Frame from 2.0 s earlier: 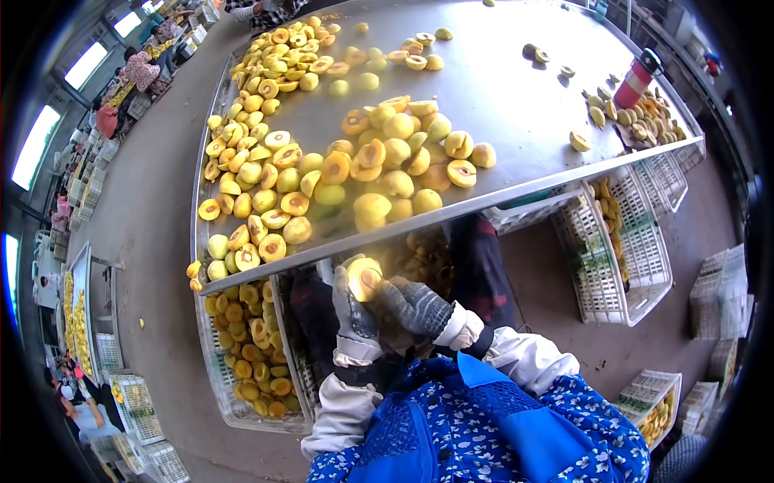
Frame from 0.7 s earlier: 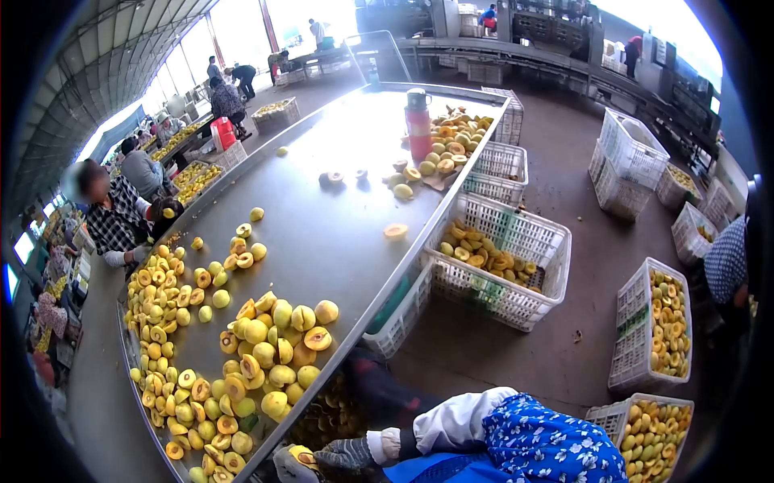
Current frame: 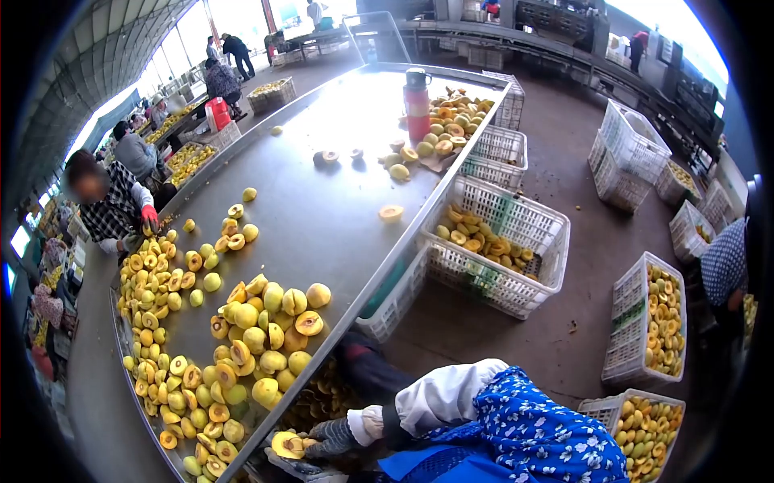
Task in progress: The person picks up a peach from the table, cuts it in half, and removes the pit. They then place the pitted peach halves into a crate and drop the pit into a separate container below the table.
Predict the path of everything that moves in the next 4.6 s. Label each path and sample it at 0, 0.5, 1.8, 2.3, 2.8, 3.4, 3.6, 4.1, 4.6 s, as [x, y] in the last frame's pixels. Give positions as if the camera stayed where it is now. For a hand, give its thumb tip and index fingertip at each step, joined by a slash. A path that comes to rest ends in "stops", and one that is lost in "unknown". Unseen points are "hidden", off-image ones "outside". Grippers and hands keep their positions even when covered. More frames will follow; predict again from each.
wooden-handled pitting knife: [310, 443] [297, 396] [298, 422] [299, 429] [286, 423] [266, 412] [276, 388] [279, 396] [282, 402]
yellow peach half: [288, 444] [301, 448] [300, 455] [309, 460] [249, 411] [271, 399] [270, 392] [264, 394] [238, 416]
yellow peach half: [391, 213] [391, 213] [362, 234] [333, 284] [297, 323] [275, 378] [277, 356] [274, 392] [262, 438]
left hand: [312, 433]/[283, 431] [313, 429]/[291, 426] [267, 428]/[295, 418] [270, 447]/[299, 432] [229, 397]/[232, 401] [249, 388]/[250, 383] [234, 381]/[243, 386] [271, 394]/[258, 387] [242, 450]/[252, 424]
right hand: [302, 453]/[311, 452] [299, 406]/[298, 403] [362, 238]/[359, 230] [331, 296]/[317, 267] [291, 328]/[287, 315] [265, 375]/[251, 367] [273, 350]/[262, 349] [264, 391]/[256, 382] [285, 418]/[274, 401]

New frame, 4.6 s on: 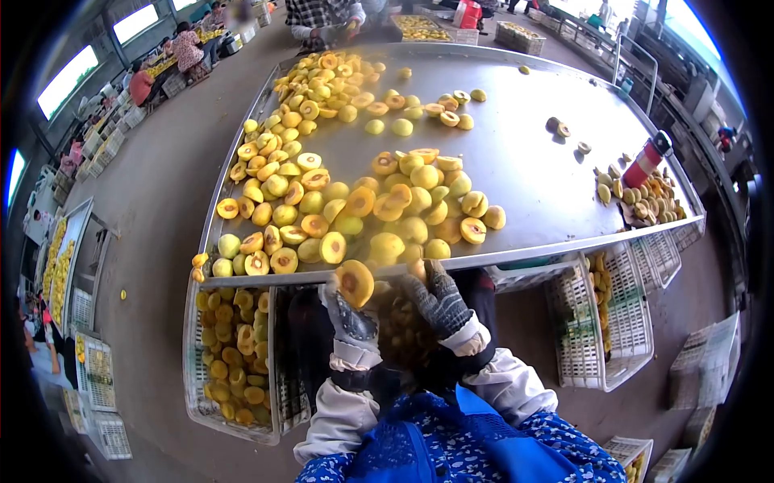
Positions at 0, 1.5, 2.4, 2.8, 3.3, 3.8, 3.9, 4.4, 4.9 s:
wooden-handled pitting knife: [417, 270] [391, 310] hidden hidden hidden hidden hidden hidden hidden
yellow peach half: [353, 283] [385, 303] [404, 303] [398, 309] [401, 309] [406, 309] [400, 313] [401, 316] [405, 319]
left hand: [327, 277]/[360, 263] [361, 295]/[378, 289] [388, 289]/[397, 291] [379, 287]/[391, 293] [384, 283]/[400, 298] [390, 279]/[407, 292] [378, 284]/[402, 292] [386, 298]/[397, 302] [389, 302]/[400, 307]
right hand: [405, 285]/[410, 264] [394, 326]/[396, 318] [404, 342]/[397, 325] [407, 324]/[400, 337] [403, 331]/[398, 335] [411, 320]/[397, 339] [411, 316]/[397, 340] [410, 327]/[397, 346] [415, 326]/[404, 352]

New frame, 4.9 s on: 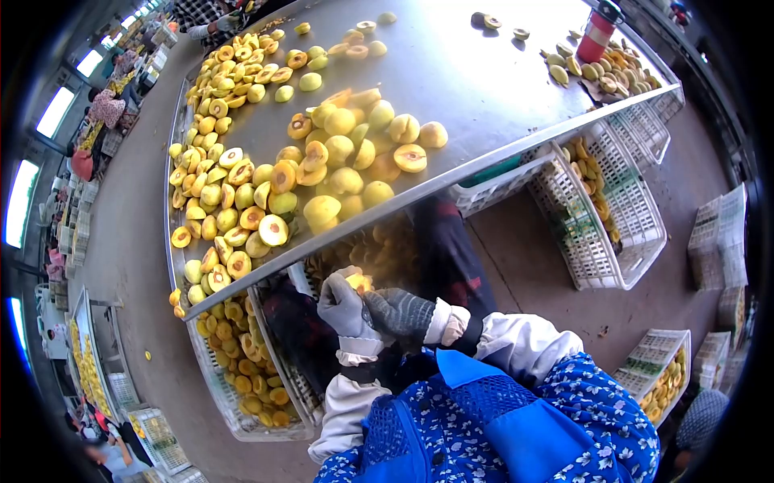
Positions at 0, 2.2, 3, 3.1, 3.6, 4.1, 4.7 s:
wooden-handled pitting knife: hidden hidden [377, 303] [372, 306] [345, 268] [312, 279] [325, 287]
yellow peach half: [273, 229] [273, 229] [287, 228] [281, 229] [285, 261] [305, 273] [309, 281]
yellow peach half: [359, 284] [240, 390] hidden hidden hidden hidden hidden
left hand: [335, 272]/[350, 272] [232, 389]/[235, 398] [292, 231]/[275, 215] [285, 225]/[266, 218] [242, 263]/[278, 241] [275, 275]/[290, 261] [282, 281]/[299, 268]
right hand: [364, 292]/[367, 320] [374, 326]/[380, 316] [370, 313]/[367, 306] [370, 315]/[367, 306] [347, 282]/[356, 274] [324, 295]/[317, 279] [339, 317]/[329, 296]

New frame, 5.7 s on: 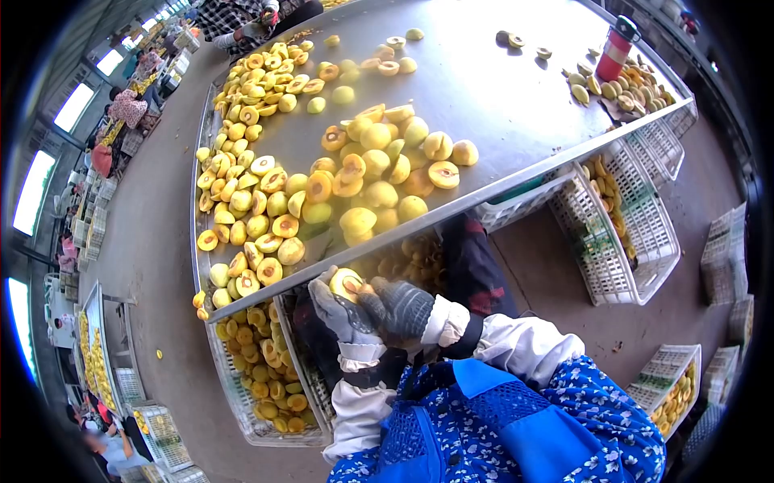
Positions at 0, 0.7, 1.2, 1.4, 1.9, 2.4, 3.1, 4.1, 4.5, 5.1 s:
wooden-handled pitting knife: [360, 289] hidden hidden hidden [389, 346] [394, 319] [398, 281] [363, 307] [376, 321] [387, 307]
yellow peach half: [346, 285] [368, 292] [371, 295] [374, 295] [382, 313] hidden hidden hidden hidden hidden
orange-fleshed peach half: [319, 186] [319, 186] [319, 186] [319, 186] [319, 186] [319, 186] [295, 231] [349, 298] [360, 301] hidden
left hand: [320, 283]/[334, 271] [337, 277]/[361, 280] [343, 281]/[367, 282] [352, 280]/[376, 285] [356, 303]/[382, 312] [251, 322]/[228, 317] [287, 224]/[302, 216] [313, 289]/[343, 282] [325, 283]/[365, 287] [372, 224]/[341, 194]
right hand: [375, 313]/[363, 290] [383, 310]/[377, 308] [384, 325]/[374, 332] [387, 318]/[378, 335] [380, 334]/[403, 360] [411, 339]/[392, 320] [398, 287]/[393, 288] [362, 311]/[357, 312] [381, 312]/[392, 343] [394, 315]/[395, 317]

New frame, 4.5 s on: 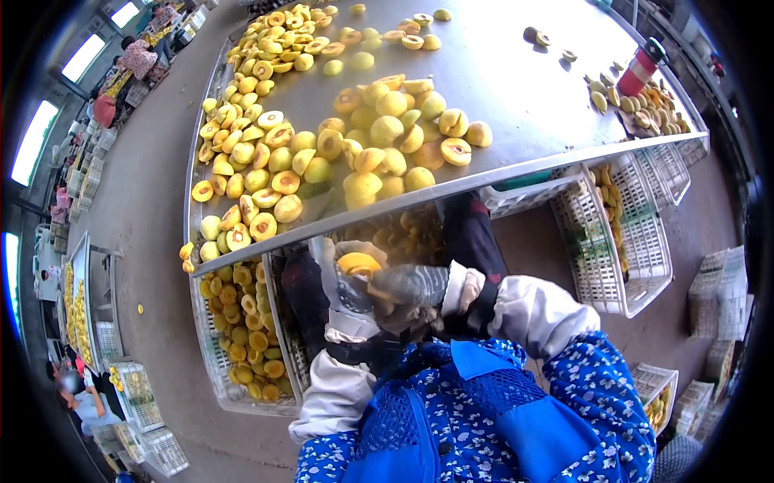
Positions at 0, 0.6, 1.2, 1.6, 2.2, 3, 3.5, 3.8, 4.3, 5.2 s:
wooden-handled pitting knife: [373, 287] [381, 278] [377, 236] [358, 252] [373, 270] [391, 283] [398, 288] [414, 263] [409, 272] [383, 273]
large yellow peach half: [362, 187] [368, 183] [321, 221] [345, 243] [370, 259] [327, 253] [238, 270] hidden hidden hidden
yellow peach half: [369, 159] [369, 159] [369, 159] [369, 159] [369, 159] [369, 159] [369, 159] [374, 166] [313, 199] [354, 257]
left hand: [324, 242]/[365, 251] [378, 189]/[351, 154] [284, 212]/[321, 205] [313, 234]/[334, 227] [356, 229]/[373, 239] [289, 245]/[322, 231] [249, 257]/[226, 249] [386, 180]/[375, 150] [284, 193]/[314, 183] [311, 248]/[352, 236]
right hand: [379, 279]/[386, 313] [388, 286]/[388, 289] [387, 248]/[389, 244] [358, 266]/[374, 260] [389, 271]/[387, 289] [399, 291]/[386, 296] [401, 298]/[406, 293] [418, 280]/[428, 267] [412, 285]/[420, 285] [386, 284]/[399, 280]

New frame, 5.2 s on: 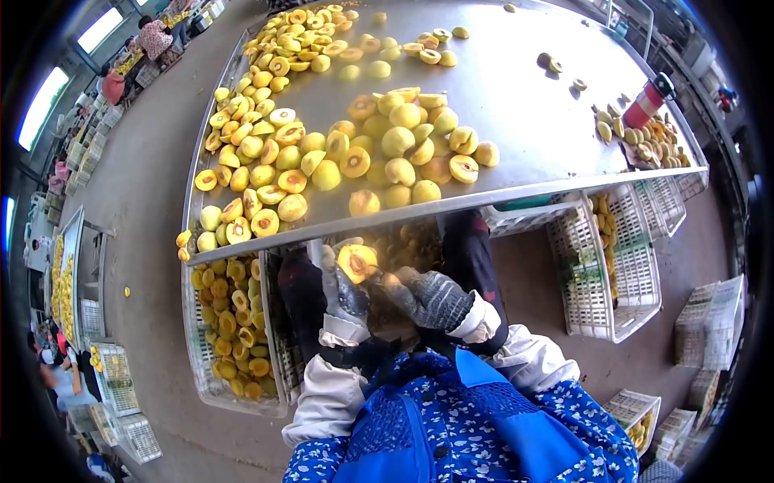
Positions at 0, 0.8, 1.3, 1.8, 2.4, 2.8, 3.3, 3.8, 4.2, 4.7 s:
wooden-handled pitting knife: [386, 280] [385, 293] [390, 288] [393, 284] [385, 285] [398, 267] [369, 263] [376, 277] [382, 279] [389, 265]
yellow peach half: [357, 262] [370, 283] [387, 294] hidden hidden hidden hidden hidden hidden hidden
yellow peach half: [354, 162] [354, 162] [354, 162] [354, 162] [360, 159] [328, 232] [348, 258] [359, 268] [365, 269] [377, 263]
left hand: [316, 249]/[356, 241] [336, 262]/[372, 269] [374, 275]/[385, 287] [277, 255]/[262, 249] [362, 161]/[356, 151] [287, 213]/[329, 206] [302, 245]/[342, 237] [321, 250]/[352, 251] [329, 251]/[360, 253] [345, 237]/[379, 244]
right hand: [389, 292]/[401, 289] [388, 308]/[391, 300] [389, 312]/[393, 332] [396, 304]/[386, 288] [391, 286]/[380, 290] [398, 276]/[399, 278] [372, 273]/[380, 269] [378, 288]/[388, 286] [379, 289]/[389, 290] [393, 267]/[388, 303]

